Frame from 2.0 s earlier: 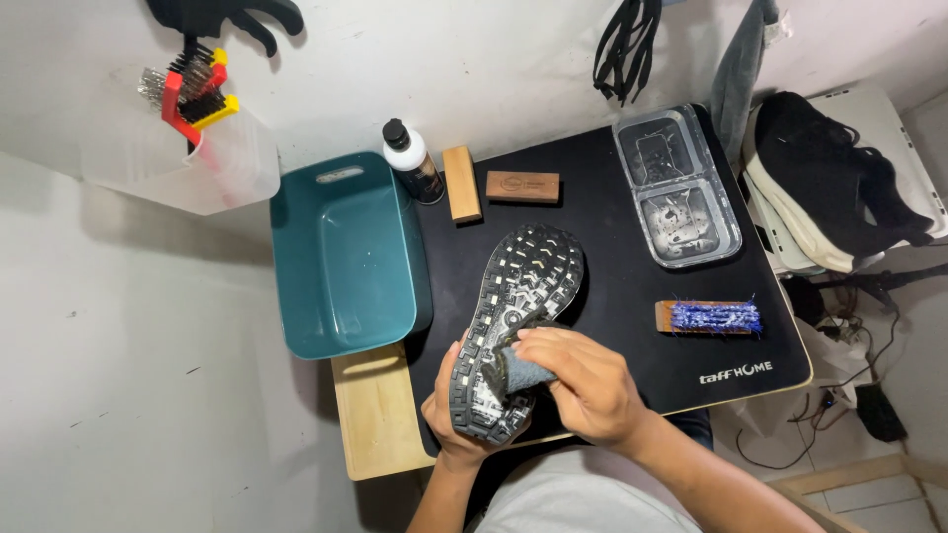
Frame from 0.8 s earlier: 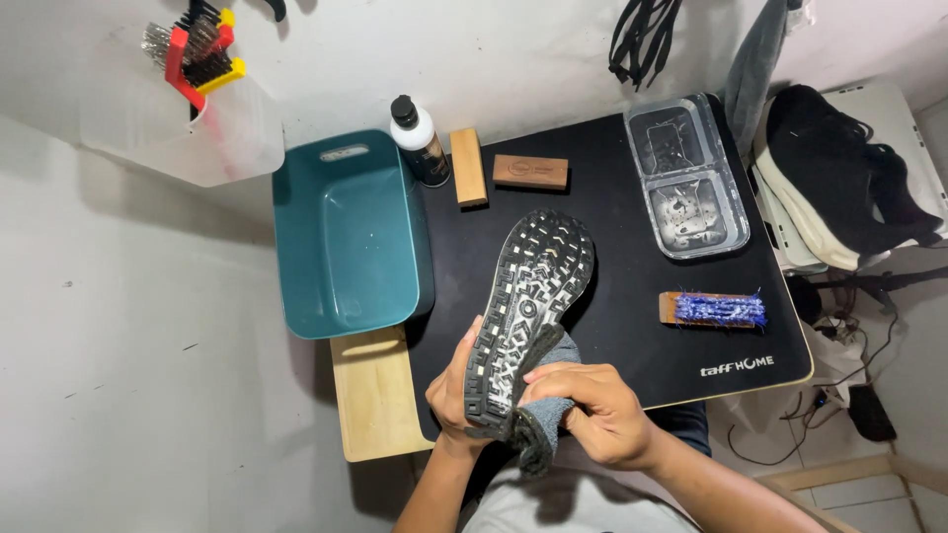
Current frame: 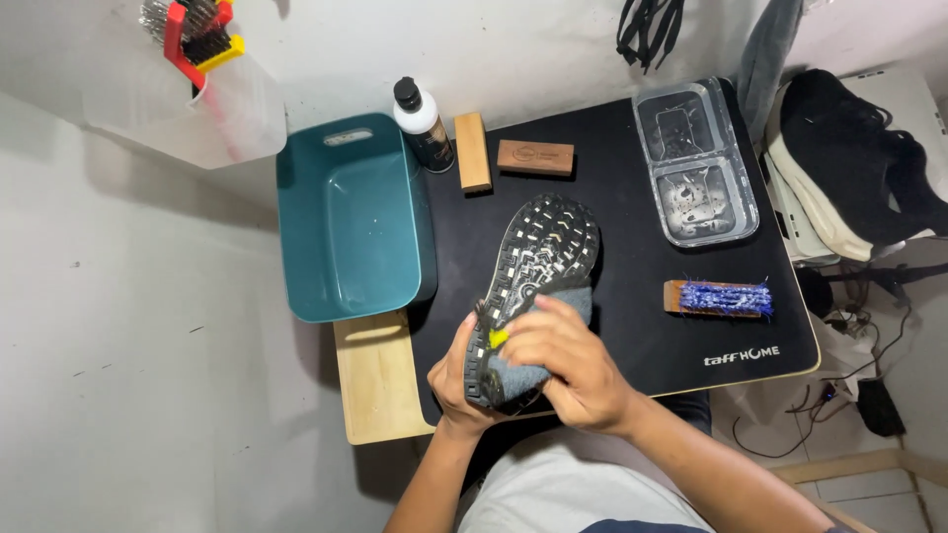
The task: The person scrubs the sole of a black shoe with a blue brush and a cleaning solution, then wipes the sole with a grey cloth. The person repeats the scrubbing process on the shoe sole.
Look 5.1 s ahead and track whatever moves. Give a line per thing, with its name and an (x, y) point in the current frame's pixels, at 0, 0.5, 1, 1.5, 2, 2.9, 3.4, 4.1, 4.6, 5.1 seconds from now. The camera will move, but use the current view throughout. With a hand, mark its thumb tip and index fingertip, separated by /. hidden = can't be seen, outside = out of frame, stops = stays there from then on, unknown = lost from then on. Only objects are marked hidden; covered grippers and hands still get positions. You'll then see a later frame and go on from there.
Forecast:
grey cloth: (533, 348) (546, 419) (484, 381) (506, 369) (568, 406) (556, 338) (587, 289) (543, 258) (556, 259) (542, 293)
left hand: (513, 365)/(473, 318) (508, 382)/(473, 325) (507, 357)/(471, 326) (523, 379)/(480, 322) (528, 392)/(482, 330) (540, 393)/(487, 322) (540, 391)/(487, 326) (527, 380)/(476, 317) (528, 373)/(480, 317) (521, 361)/(485, 317)
right hand: (529, 371)/(511, 370) (553, 424)/(531, 425) (472, 381)/(468, 355) (520, 343)/(513, 328) (577, 404)/(574, 398) (555, 324)/(539, 309) (595, 267)/(584, 252) (544, 273)/(529, 263) (581, 271)/(572, 261) (553, 314)/(543, 304)

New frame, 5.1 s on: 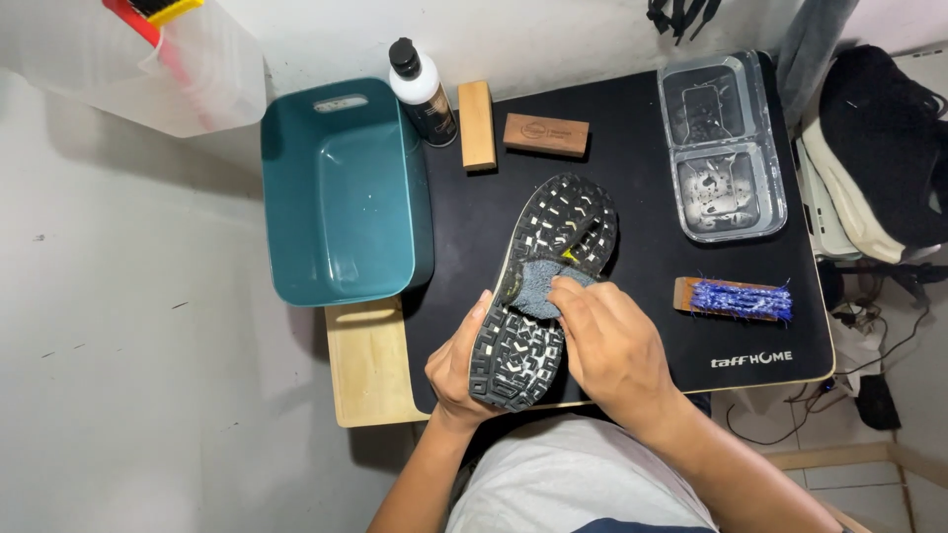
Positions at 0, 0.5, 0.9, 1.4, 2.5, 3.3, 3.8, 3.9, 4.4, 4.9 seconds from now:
grey cloth: (548, 284) (582, 319) (621, 148) (600, 127) (618, 133) stops
wooden brush with blue bristles: (732, 299) (732, 299) (732, 299) (732, 299) (735, 303) (758, 271) (737, 175) (733, 172) (725, 178) (789, 172)
left hand: (521, 356)/(484, 306) (515, 374)/(478, 312) (518, 374)/(475, 309) (520, 370)/(470, 305) (530, 379)/(477, 309) unknown
right hand: (558, 307)/(548, 296) (598, 309)/(589, 292) (645, 132)/(647, 97) (623, 127)/(624, 93) (757, 332)/(772, 298) (761, 290)/(796, 239) (748, 193)/(761, 128) (738, 192)/(752, 131) (727, 193)/(746, 135) (797, 176)/(842, 122)

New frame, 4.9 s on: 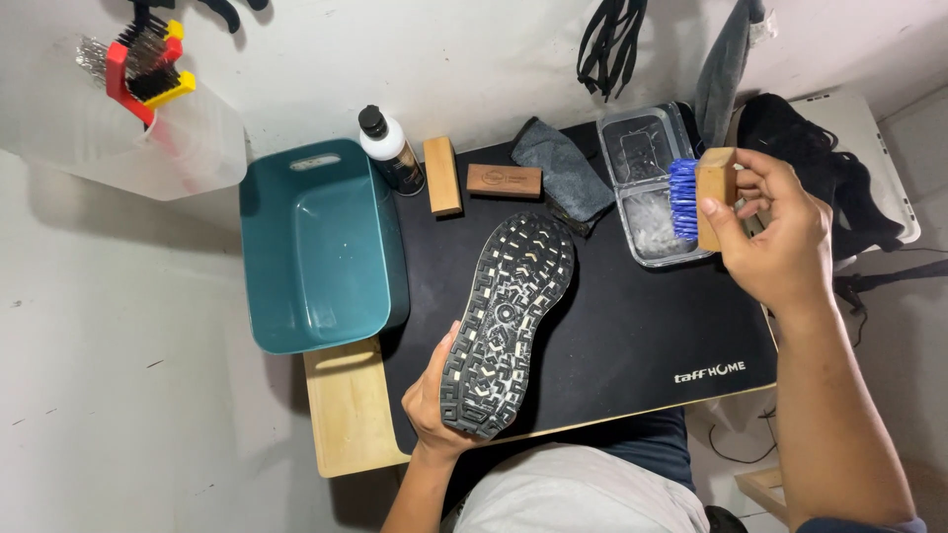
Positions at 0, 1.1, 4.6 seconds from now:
wooden brush with blue bristles: (702, 198) (688, 210) (594, 285)
right hand: (710, 202)/(737, 156) (693, 225)/(733, 196) (605, 288)/(601, 270)

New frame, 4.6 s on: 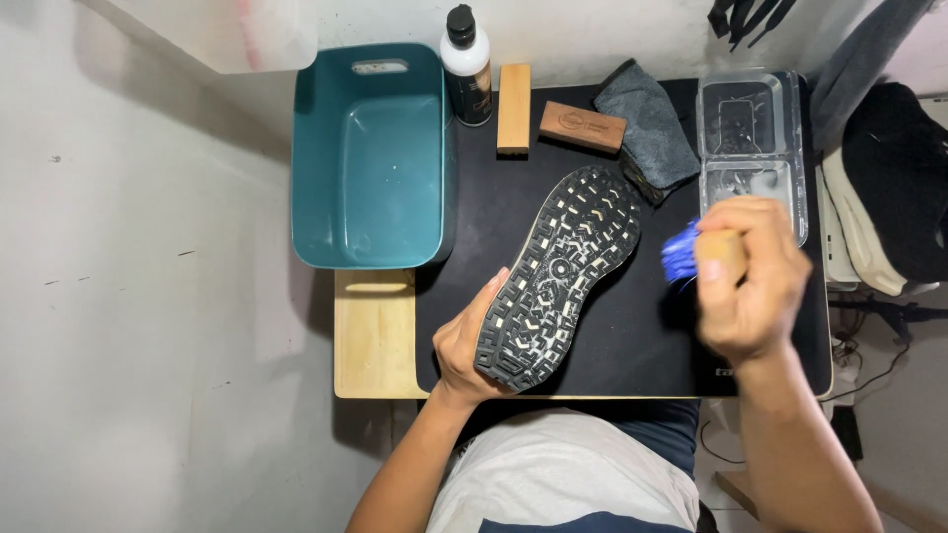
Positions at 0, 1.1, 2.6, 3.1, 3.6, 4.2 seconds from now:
black shoe with treaded sole: (555, 277) (530, 291) (550, 277) (542, 292) (542, 290) (557, 280)
wooden brush with blue bristles: (704, 255) (548, 262) (541, 278) (565, 252) (566, 253) (518, 357)
left hand: (542, 376)/(494, 285) (524, 346)/(497, 291) (523, 349)/(497, 292) (525, 376)/(498, 298) (521, 368)/(496, 298) (516, 335)/(501, 297)
right hand: (703, 262)/(698, 241) (502, 300)/(519, 264) (503, 335)/(510, 297) (523, 287)/(540, 257) (529, 286)/(543, 250) (490, 405)/(485, 363)

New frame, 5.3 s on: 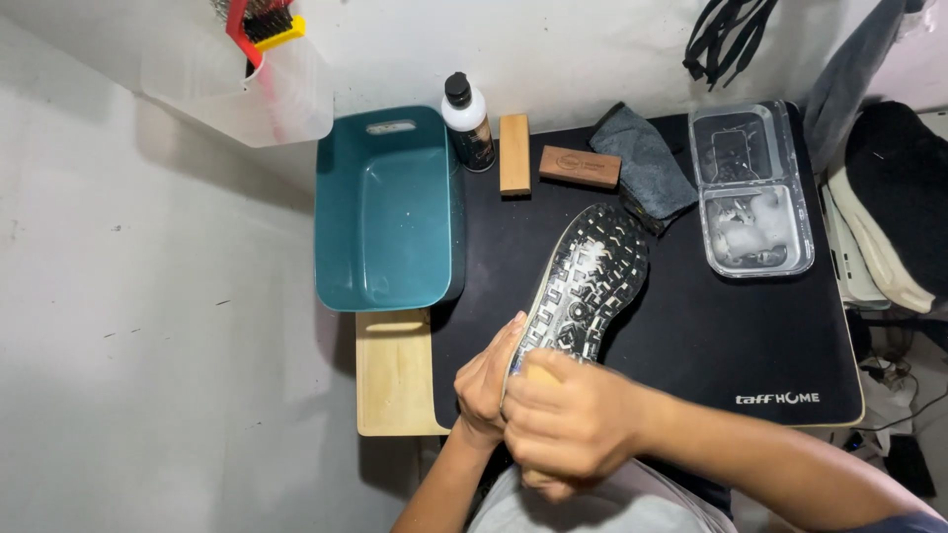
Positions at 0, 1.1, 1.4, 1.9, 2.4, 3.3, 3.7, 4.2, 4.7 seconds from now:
wooden brush with blue bristles: (539, 415) (572, 319) (531, 434) (535, 438) (622, 257) (592, 348) (560, 411) (571, 405) (578, 400)
left hand: (521, 374)/(517, 332) (545, 376)/(521, 332) (532, 361)/(520, 333) (530, 371)/(520, 335) (562, 381)/(527, 327) (545, 397)/(518, 326) (529, 376)/(520, 326) (541, 388)/(519, 327) (555, 378)/(521, 322)
right hand: (521, 457)/(525, 416) (546, 356)/(546, 319) (516, 497)/(519, 447) (521, 500)/(518, 455) (592, 256)/(612, 244) (565, 385)/(570, 343) (542, 468)/(539, 422) (555, 447)/(549, 404) (570, 437)/(552, 397)

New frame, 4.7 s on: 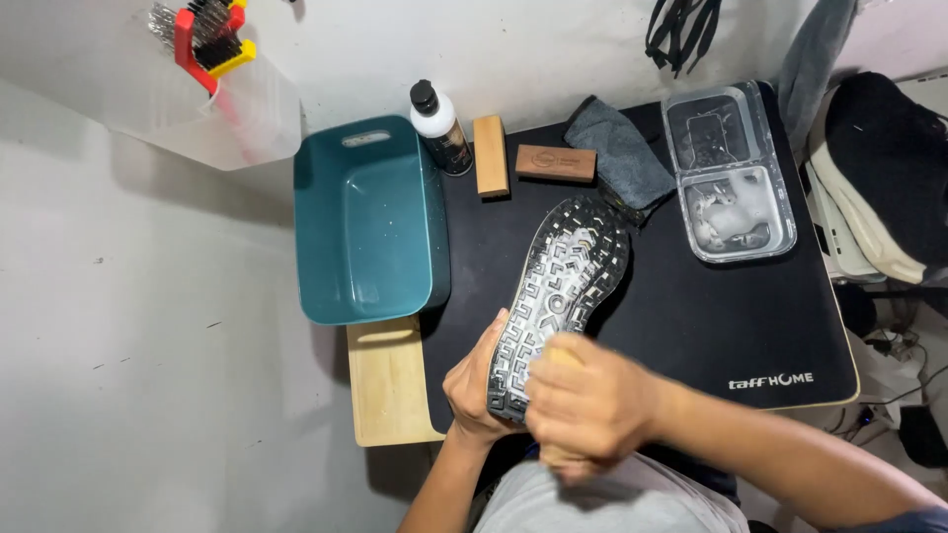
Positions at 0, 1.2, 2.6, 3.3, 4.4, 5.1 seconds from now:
black shoe with treaded sole: (557, 306) (551, 310) (551, 311) (547, 310) (541, 311) (534, 339)
wooden brush with blue bristles: (560, 400) (581, 337) (598, 302) (536, 427) (634, 324) (600, 375)
left hand: (537, 379)/(502, 325) (534, 393)/(497, 326) (536, 392)/(496, 325) (506, 377)/(493, 325) (555, 390)/(482, 325) unknown
right hand: (553, 437)/(535, 398) (548, 374)/(566, 342) (565, 319)/(581, 290) (516, 472)/(523, 430) (665, 319)/(611, 293) (588, 371)/(569, 324)

